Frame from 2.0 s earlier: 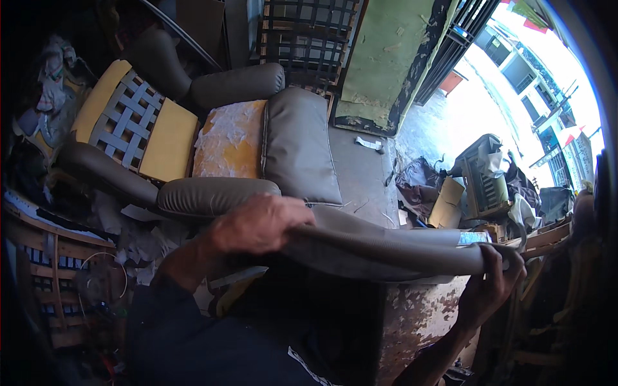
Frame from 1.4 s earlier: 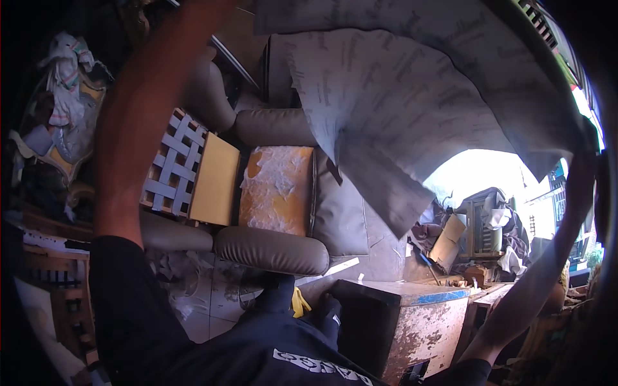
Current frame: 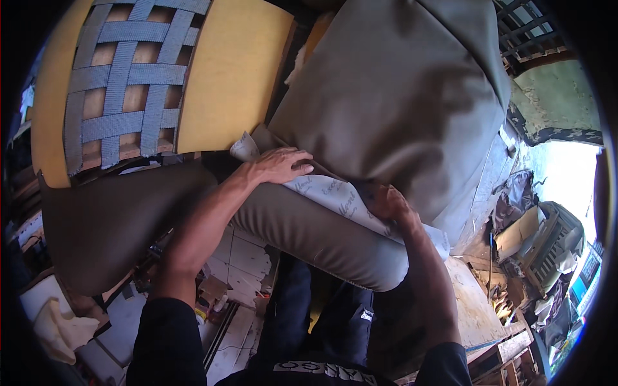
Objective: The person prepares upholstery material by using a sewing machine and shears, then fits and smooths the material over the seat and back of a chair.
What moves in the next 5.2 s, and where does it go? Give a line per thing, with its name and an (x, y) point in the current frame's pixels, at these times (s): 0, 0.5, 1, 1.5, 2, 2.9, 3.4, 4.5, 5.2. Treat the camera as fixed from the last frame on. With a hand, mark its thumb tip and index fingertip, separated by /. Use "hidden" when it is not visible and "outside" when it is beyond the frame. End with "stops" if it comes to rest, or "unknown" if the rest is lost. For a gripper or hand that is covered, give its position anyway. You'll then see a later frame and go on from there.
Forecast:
gray-brown vinyl upholstery cover: (386, 106) (375, 103) (368, 119) (396, 102) (337, 133) (347, 121) (347, 109) (341, 127) (345, 121)
left hand: (310, 169)/(308, 159) (298, 177)/(290, 170) (246, 227)/(256, 220) unknown
right hand: (362, 194)/(361, 189) (357, 192)/(360, 191) (480, 82)/(486, 83) (376, 281)/(373, 272) (411, 138)/(422, 123) (455, 57)/(459, 58) (456, 50)/(473, 45) (382, 69)/(390, 49) (361, 205)/(348, 195)

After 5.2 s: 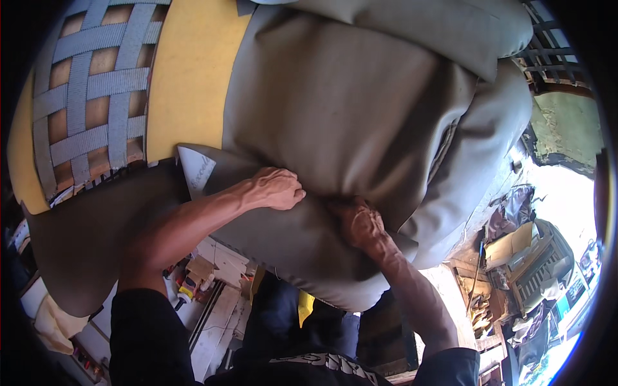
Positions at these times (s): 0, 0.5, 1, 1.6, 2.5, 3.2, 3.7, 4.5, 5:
gray-brown vinyl upholstery cover: (338, 121) (349, 117) (348, 109) (357, 109) (362, 102) (371, 101) (375, 103) (347, 102) (370, 86)
gray padded footrest cushion: (473, 159) (473, 159) (473, 159) (473, 159) (473, 159) (473, 159) (483, 137) (487, 135) (487, 146)
left hand: (301, 193)/(294, 192) (318, 61)/(315, 41) (374, 30)/(365, 1) (327, 3)/outside (344, 25)/(342, 9) (340, 32)/(326, 25) (405, 51)/(404, 43) (356, 46)/(365, 31) (402, 47)/(415, 32)
right hand: (345, 216)/(333, 203) (446, 56)/(470, 48) (478, 46)/(486, 34) (389, 59)/(408, 36) (399, 64)/(396, 51) (456, 101)/(481, 87) (468, 94)/(488, 87) (478, 107)/(496, 94) (493, 119)/(504, 104)

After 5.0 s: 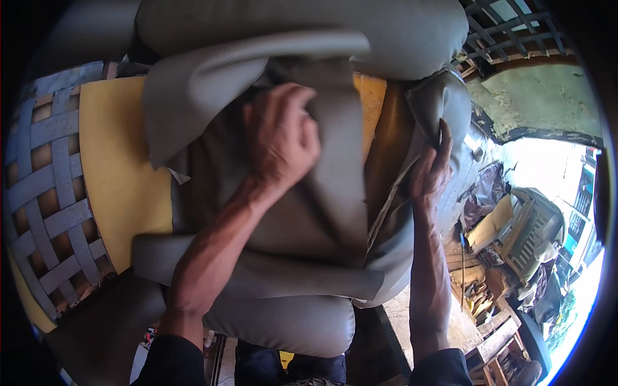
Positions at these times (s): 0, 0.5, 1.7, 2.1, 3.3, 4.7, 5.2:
gray-brown vinyl upholstery cover: (270, 179) (276, 184) (271, 166) hidden hidden hidden hidden
gray padded footrest cushion: (430, 174) (416, 178) (411, 169) stops
left hand: (300, 112)/(310, 89) (371, 113)/(375, 82) (316, 128)/(305, 110) unknown
right hand: (431, 146)/(442, 121) (387, 131)/(418, 108) (374, 135)/(397, 106) stops

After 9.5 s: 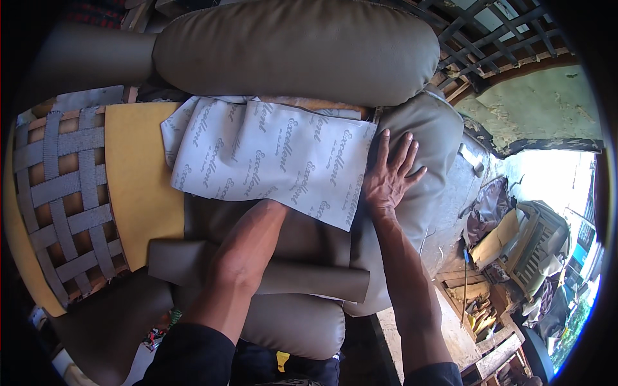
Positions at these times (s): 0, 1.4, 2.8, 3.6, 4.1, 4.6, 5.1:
gray-brown vinyl upholstery cover: hidden (239, 249) (239, 247) (250, 325) outside outside (407, 382)
gray padded footrest cushion: (402, 188) (402, 188) (391, 208) (395, 214) stops

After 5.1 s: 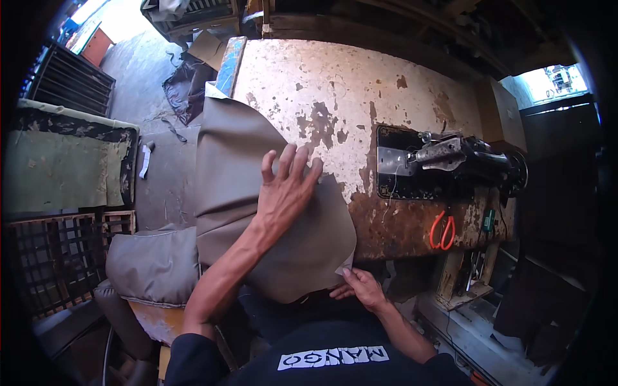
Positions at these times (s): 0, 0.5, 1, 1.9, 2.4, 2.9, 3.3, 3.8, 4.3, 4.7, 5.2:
gray-brown vinyl upholstery cover: (261, 203) (261, 205) (256, 216) (264, 217) (266, 215) (266, 213) (267, 212) (264, 217) (266, 218) (264, 223) (259, 232)
orange-handled shears: (444, 224) (442, 215) (421, 254) (363, 295) (364, 291) (362, 290) (361, 286) (355, 286) (353, 284) (349, 283) (343, 281)
left hand: (307, 184)/(310, 170) (334, 256)/(328, 231) (324, 254)/(335, 237) (329, 260)/(339, 251) (331, 263)/(343, 255) (329, 265)/(343, 256) (330, 266)/(343, 258) (332, 273)/(342, 267) (330, 279)/(340, 272) (330, 289)/(340, 282) (329, 296)/(339, 291)
right hand: (345, 270)/(334, 273) (443, 218)/(453, 207) (416, 263)/(421, 245) (354, 303)/(359, 287) (354, 301)/(359, 286) (352, 302)/(357, 285) (350, 297)/(355, 283) (347, 298)/(352, 284) (342, 296)/(348, 283) (338, 294)/(346, 282) (337, 290)/(345, 278)

